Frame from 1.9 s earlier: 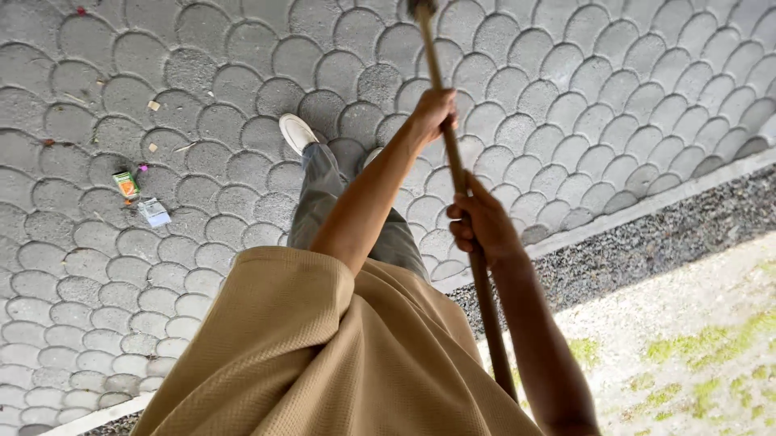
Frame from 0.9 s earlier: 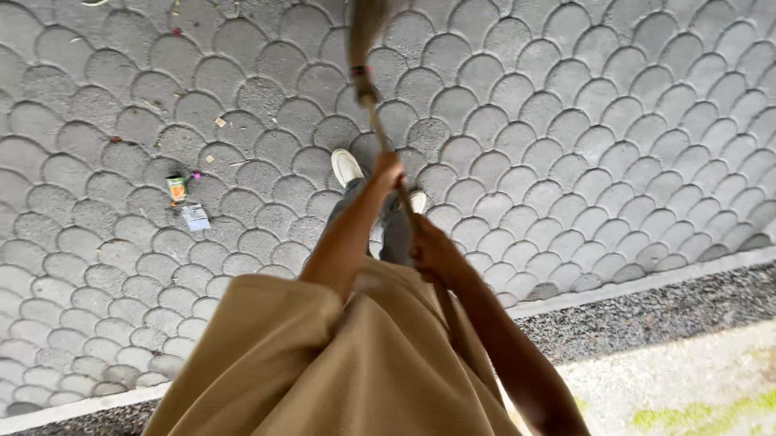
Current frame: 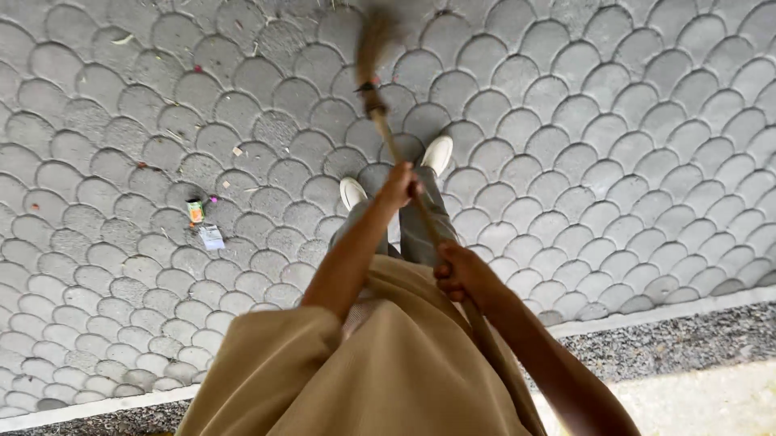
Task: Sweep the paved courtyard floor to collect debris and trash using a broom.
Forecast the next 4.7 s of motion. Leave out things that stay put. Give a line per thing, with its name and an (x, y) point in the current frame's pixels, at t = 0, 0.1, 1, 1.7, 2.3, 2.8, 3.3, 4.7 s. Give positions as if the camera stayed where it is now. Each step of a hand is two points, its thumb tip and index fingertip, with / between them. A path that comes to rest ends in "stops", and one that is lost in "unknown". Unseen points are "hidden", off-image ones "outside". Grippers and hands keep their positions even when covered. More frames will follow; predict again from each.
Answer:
wooden-handled stick broom: (405, 176) (409, 165) (484, 124) (432, 131) (479, 87) (537, 30) (425, 45) (412, 33)
left hand: (407, 168)/(414, 168) (405, 144)/(410, 155) (471, 105)/(473, 112) (412, 115)/(417, 127) (478, 92)/(483, 94) (534, 45)/(534, 52) (417, 51)/(422, 63) (421, 66)/(415, 67)
right hand: (441, 247)/(434, 243) (463, 234)/(454, 225) (558, 213)/(543, 190) (511, 196)/(499, 177) (534, 131)/(517, 131) (580, 101)/(574, 84) (480, 108)/(475, 94) (460, 61)/(451, 66)

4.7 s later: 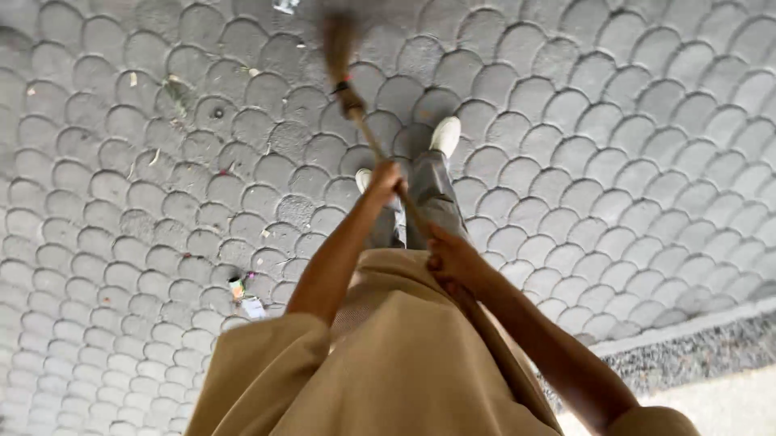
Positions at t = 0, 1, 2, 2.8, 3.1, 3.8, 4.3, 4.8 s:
wooden-handled stick broom: (393, 178) (411, 137) (510, 181) (487, 198) (370, 183) (599, 145) (549, 73) (475, 84)
left hand: (407, 180)/(402, 181) (401, 125)/(408, 133) (509, 164)/(509, 175) (491, 175)/(487, 180) (390, 175)/(386, 176) (585, 144)/(577, 149) (521, 74)/(523, 82) (467, 98)/(468, 101)
right hand: (432, 235)/(426, 230) (474, 208)/(465, 187) (527, 271)/(528, 247) (493, 283)/(493, 261) (406, 248)/(398, 243) (634, 219)/(624, 202) (658, 146)/(631, 133) (554, 115)/(535, 128)

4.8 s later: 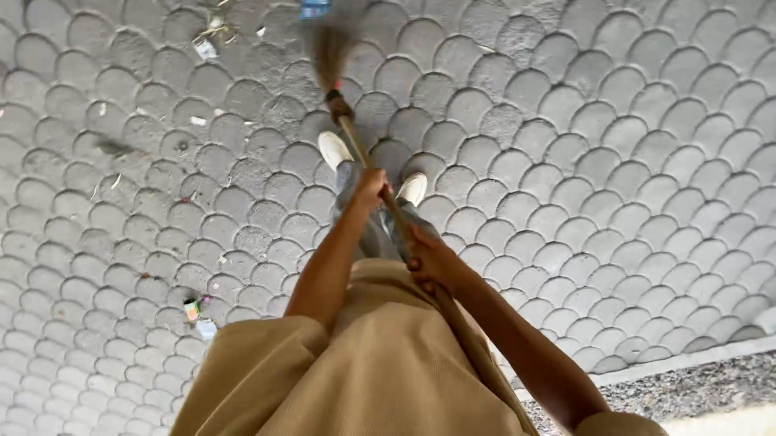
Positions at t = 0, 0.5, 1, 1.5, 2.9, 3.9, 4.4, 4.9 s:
wooden-handled stick broom: (380, 184) (431, 124) (312, 95) (284, 109) (386, 144) (330, 237) (420, 166) (261, 136)
blue plastic wrapper: (315, 8) (315, 8) (53, 2) (138, 81) stops
left hand: (388, 183)/(390, 185) (452, 118)/(451, 123) (345, 87)/(342, 97) (310, 98)/(316, 107) (411, 147)/(412, 154) (346, 228)/(348, 232) (434, 148)/(437, 149) (281, 132)/(287, 139)
right hand: (419, 235)/(409, 240) (415, 193)/(432, 168) (315, 173)/(335, 140) (290, 139)/(295, 134) (356, 199)/(369, 189) (351, 313)/(355, 288) (412, 257)/(419, 231) (269, 189)/(275, 170)

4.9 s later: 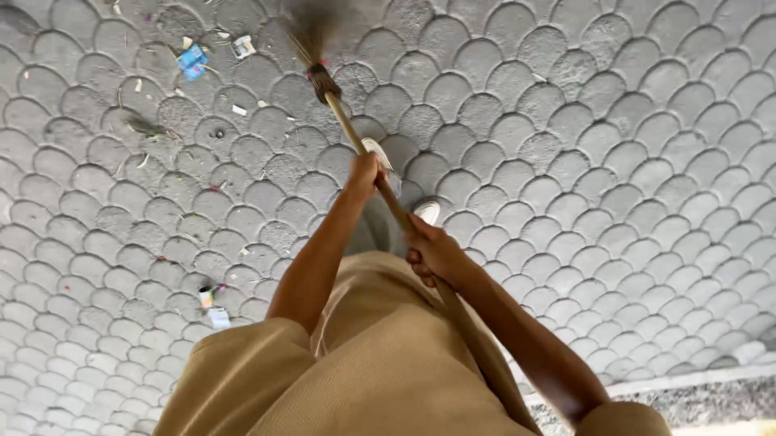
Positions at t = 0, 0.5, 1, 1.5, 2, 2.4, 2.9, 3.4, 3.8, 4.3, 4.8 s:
wooden-handled stick broom: (375, 172) (494, 134) (370, 85) (448, 70) (534, 68) (414, 80) (547, 26) outside outside outside outside
left hand: (375, 160)/(380, 168) (505, 133)/(501, 139) (379, 78)/(382, 84) (454, 67)/(454, 78) (531, 66)/(532, 76) (413, 83)/(418, 91) (542, 28)/(542, 41) outside outside outside outside
right hand: (409, 240)/(408, 218) (495, 201)/(500, 183) (423, 139)/(421, 119) (487, 101)/(479, 103) (558, 130)/(562, 109) (462, 133)/(452, 119) (581, 68)/(573, 68) outside outside outside outside

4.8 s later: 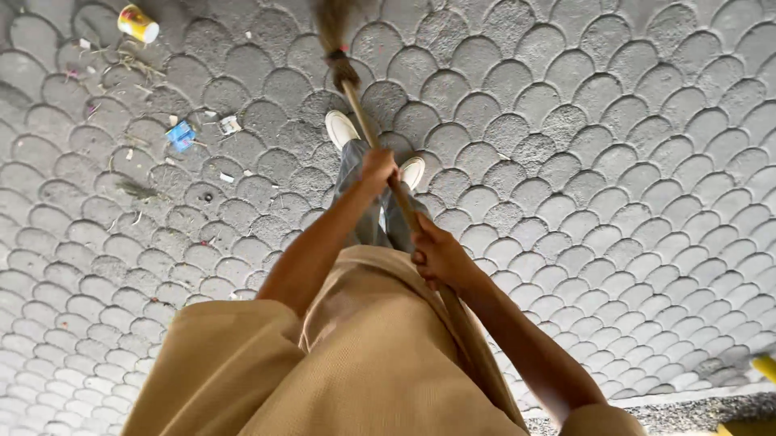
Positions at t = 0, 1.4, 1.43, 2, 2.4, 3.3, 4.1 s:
wooden-handled stick broom: (387, 170) (418, 135) (401, 134) (384, 90) (376, 82) (409, 19) outside
left hand: (398, 162)/(400, 170) (433, 130)/(435, 124) (416, 137)/(420, 125) (406, 89)/(404, 90) (386, 76)/(393, 87) (408, 28)/(414, 30) outside
right hand: (422, 236)/(415, 223) (429, 197)/(428, 184) (415, 191)/(412, 185) (396, 170)/(403, 146) (403, 135)/(401, 120) (461, 56)/(456, 42) outside

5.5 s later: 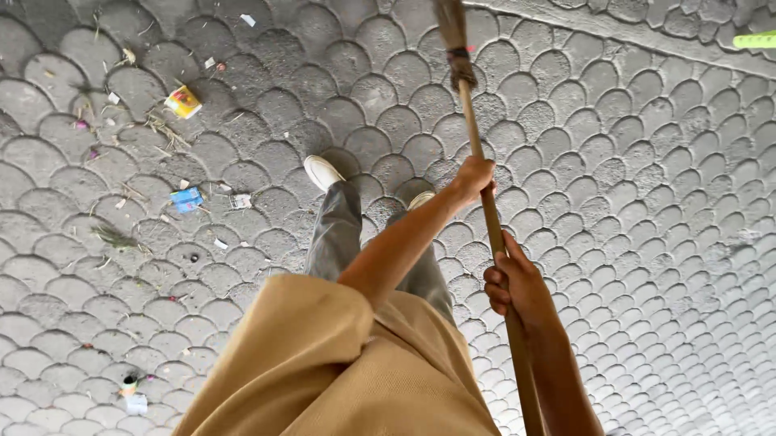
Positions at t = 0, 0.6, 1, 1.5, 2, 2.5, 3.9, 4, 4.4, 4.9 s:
wooden-handled stick broom: (483, 179) (359, 147) (385, 186) (266, 173) (296, 96) outside outside outside outside outside
left hand: (491, 163)/(486, 166) (361, 132)/(363, 139) (406, 186)/(400, 178) (269, 146)/(279, 159) (265, 125)/(255, 126) (268, 96)/(276, 93) outside outside outside outside
right hand: (494, 253)/(499, 226) (396, 229)/(396, 200) (405, 252)/(407, 225) (304, 224)/(307, 212) (337, 120)/(331, 108) outside outside outside outside outside

